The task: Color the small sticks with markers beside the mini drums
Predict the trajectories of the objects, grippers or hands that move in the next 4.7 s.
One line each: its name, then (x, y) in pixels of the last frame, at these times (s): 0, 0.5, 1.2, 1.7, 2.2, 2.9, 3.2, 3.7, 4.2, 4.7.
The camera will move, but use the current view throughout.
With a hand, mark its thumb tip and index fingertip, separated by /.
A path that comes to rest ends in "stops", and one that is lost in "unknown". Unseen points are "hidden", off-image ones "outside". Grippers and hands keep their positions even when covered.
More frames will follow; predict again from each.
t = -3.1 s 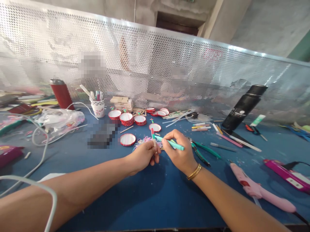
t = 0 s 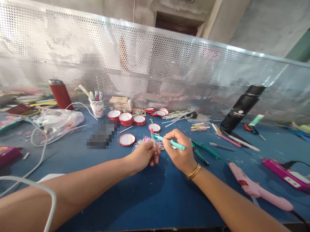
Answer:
right hand: (166, 140)/(167, 142) (165, 141)/(167, 145) (165, 141)/(167, 145) (165, 141)/(167, 145) (164, 141)/(167, 145) (164, 141)/(166, 145) (166, 139)/(163, 139) (164, 140)/(161, 137) stops

